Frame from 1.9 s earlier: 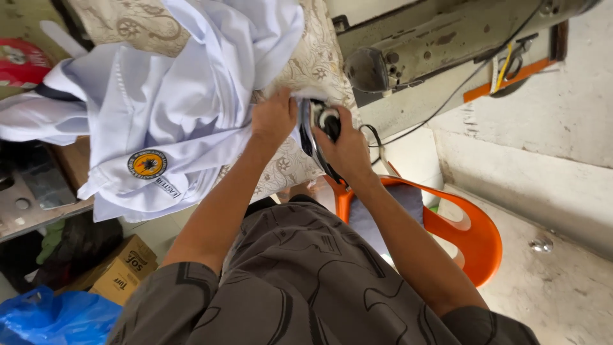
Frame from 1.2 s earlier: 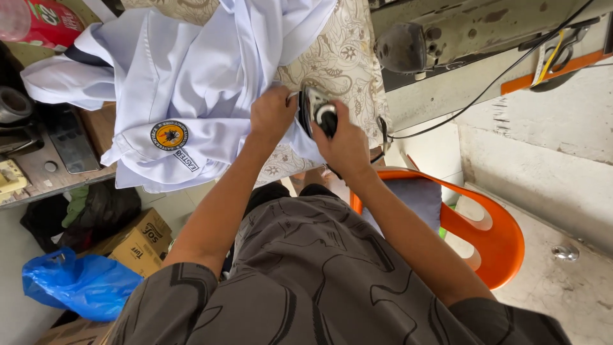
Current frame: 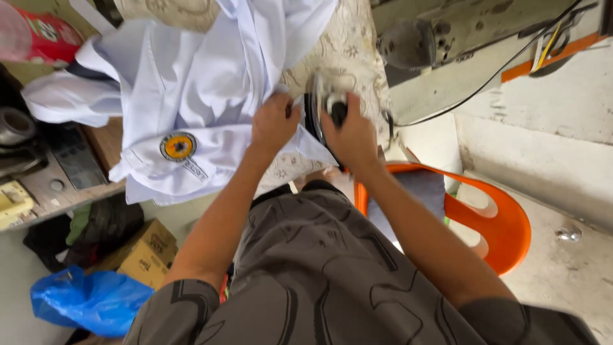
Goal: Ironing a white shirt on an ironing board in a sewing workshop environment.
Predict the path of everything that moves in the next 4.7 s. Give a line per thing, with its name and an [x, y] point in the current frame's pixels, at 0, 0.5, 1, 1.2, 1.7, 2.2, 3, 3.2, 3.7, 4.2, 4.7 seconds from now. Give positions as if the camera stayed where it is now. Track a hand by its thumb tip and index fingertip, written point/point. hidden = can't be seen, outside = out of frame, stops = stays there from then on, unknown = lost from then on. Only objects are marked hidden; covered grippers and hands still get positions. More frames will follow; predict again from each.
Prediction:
black and chrome clothes iron: [332, 115] [332, 126] [456, 144] [492, 116] [433, 172] [425, 162] [388, 160] [382, 158] [364, 155] [354, 157] [369, 159]
white shirt with black trim and badge: [187, 96] [191, 101] [213, 97] [224, 107] [212, 111] [222, 123] [218, 146] [218, 143] [225, 153] [229, 161] [228, 158]
left hand: [296, 108]/[289, 110] [295, 116]/[285, 119] [290, 124]/[285, 116] [298, 142]/[297, 136] [264, 159]/[266, 145] [368, 125]/[355, 95] [345, 140]/[336, 121] [319, 160]/[302, 130] [275, 138]/[273, 139] [270, 150]/[269, 149] [271, 152]/[271, 151]
right hand: [319, 114]/[341, 95] [317, 123]/[340, 103] [452, 153]/[477, 134] [484, 135]/[519, 116] [422, 175]/[431, 146] [421, 170]/[422, 142] [384, 166]/[380, 137] [379, 166]/[376, 145] [365, 164]/[365, 144] [359, 165]/[358, 143] [365, 164]/[365, 140]

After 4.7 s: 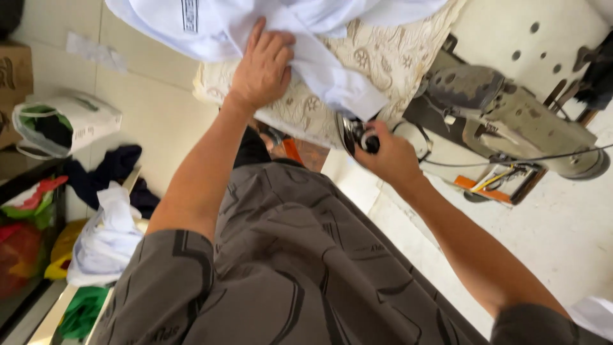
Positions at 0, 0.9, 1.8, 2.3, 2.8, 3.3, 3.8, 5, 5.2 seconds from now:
black and chrome clothes iron: [362, 139] [364, 133] [430, 166] [456, 157] [473, 157] [473, 157] [419, 163] [391, 132] [388, 120]
white shirt with black trim and badge: [239, 14] outside outside outside outside outside outside outside outside
left hand: [283, 56]/[286, 53] [285, 55]/[288, 52] [326, 99]/[340, 72] [308, 55]/[315, 31] outside [222, 4]/outside [300, 106]/[296, 96] [333, 56]/[329, 52] [336, 57]/[329, 52]
right hand: [354, 142]/[366, 124] [357, 142]/[368, 123] [414, 174]/[429, 154] [429, 159]/[453, 133] [386, 104]/[385, 102] [402, 154]/[417, 145] [401, 163]/[427, 141] [346, 131]/[365, 120] [341, 121]/[361, 113]

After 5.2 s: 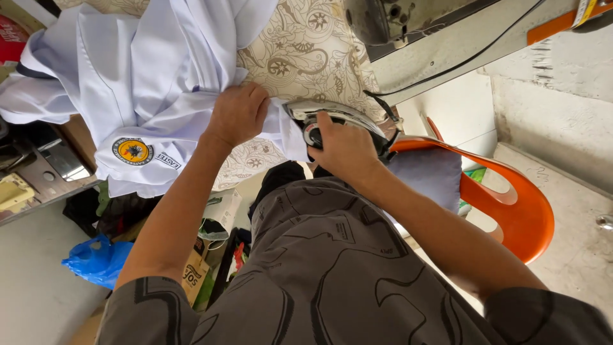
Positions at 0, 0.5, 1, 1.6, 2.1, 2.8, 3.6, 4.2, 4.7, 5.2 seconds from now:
black and chrome clothes iron: [335, 129] [327, 125] [330, 127] [338, 130] [328, 124] [416, 156] [459, 100] [450, 99] stops
white shirt with black trim and badge: [158, 86] [151, 88] [150, 85] [156, 86] [152, 89] [157, 102] [175, 97] [159, 99] [129, 299] [189, 337]
left hand: [270, 100]/[263, 102] [281, 114]/[272, 105] [280, 131]/[277, 130] [265, 99]/[267, 84] [267, 92]/[266, 79] [266, 145]/[262, 132] [198, 203]/[179, 200] [117, 211]/[129, 214] outside/[61, 334] outside
right hand: [309, 152]/[323, 125] [306, 145]/[322, 120] [306, 146]/[322, 120] [310, 148]/[328, 124] [305, 145]/[325, 124] [407, 151]/[425, 129] [461, 117]/[491, 91] [354, 192]/[355, 183] outside outside

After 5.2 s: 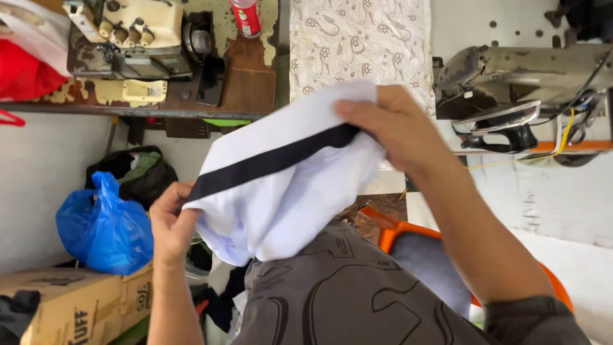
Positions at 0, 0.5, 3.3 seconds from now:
black and chrome clothes iron: [498, 127] [498, 127] [426, 128]
white shirt with black trim and badge: [283, 182] [339, 207] [291, 91]
left hand: [198, 208]/[201, 203] [352, 216]/[339, 167] [351, 24]/[347, 18]
right hand: [333, 113]/[327, 107] [447, 167]/[432, 169] [428, 138]/[440, 119]

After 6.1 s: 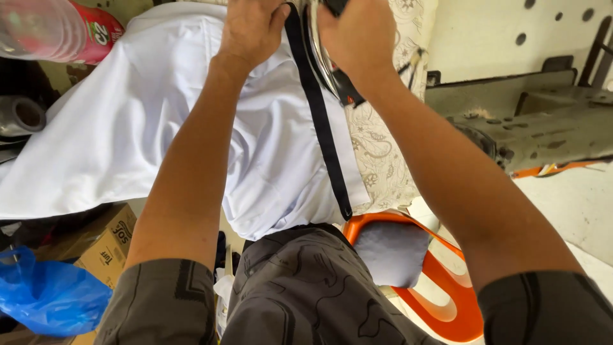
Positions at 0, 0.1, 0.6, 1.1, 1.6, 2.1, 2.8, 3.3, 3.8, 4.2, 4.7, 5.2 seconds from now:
black and chrome clothes iron: [333, 43] [333, 44] [339, 96] [362, 163] [329, 32] [378, 226] [478, 216] [476, 206] [476, 206] [476, 206] [476, 206] [485, 211]
white shirt with black trim and badge: [196, 125] [190, 125] [192, 122] [194, 119] [195, 123] [225, 131] [251, 166] [266, 174] [244, 175] [237, 178] [239, 127] [226, 143]
right hand: [322, 11]/[342, 1] [323, 21]/[344, 1] [333, 88]/[347, 78] [354, 167]/[373, 146] outside/[336, 3] [376, 233]/[392, 216] [472, 239]/[505, 247] [352, 219]/[371, 208] [369, 220]/[373, 207] [348, 232]/[347, 228] [355, 198]/[355, 194] [470, 233]/[511, 232]

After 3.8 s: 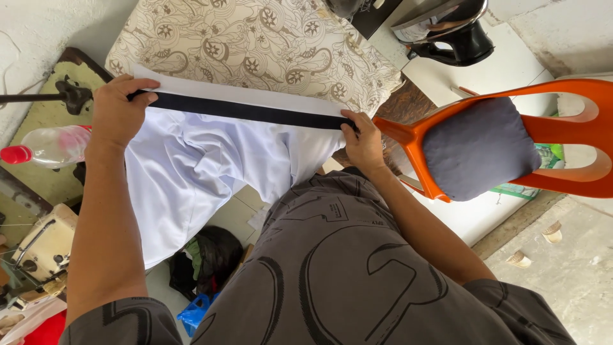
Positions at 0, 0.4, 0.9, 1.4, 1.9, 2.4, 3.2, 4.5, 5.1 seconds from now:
black and chrome clothes iron: [444, 32] [444, 32] [444, 32] [451, 25] [378, 115] [347, 108] [319, 100] [279, 82] [268, 77]
white shirt with black trim and badge: [206, 153] [199, 157] [199, 129] [204, 146] [221, 159] [219, 159] [203, 150] [195, 146] [201, 152]
left hand: [150, 96]/[157, 85] [118, 77]/[123, 72] [320, 105]/[307, 109] [322, 112]/[311, 117] [323, 110]/[309, 106] [298, 100]/[291, 100] [275, 86]/[257, 92] [168, 44]/[160, 49] [185, 33]/[179, 41]
right hand: [345, 125]/[342, 112] [329, 146]/[327, 144] [333, 118]/[334, 116] [439, 58]/[483, 19] [380, 126]/[372, 96] [344, 121]/[337, 97] [314, 109]/[309, 84] [265, 90]/[264, 66] [251, 84]/[251, 59]

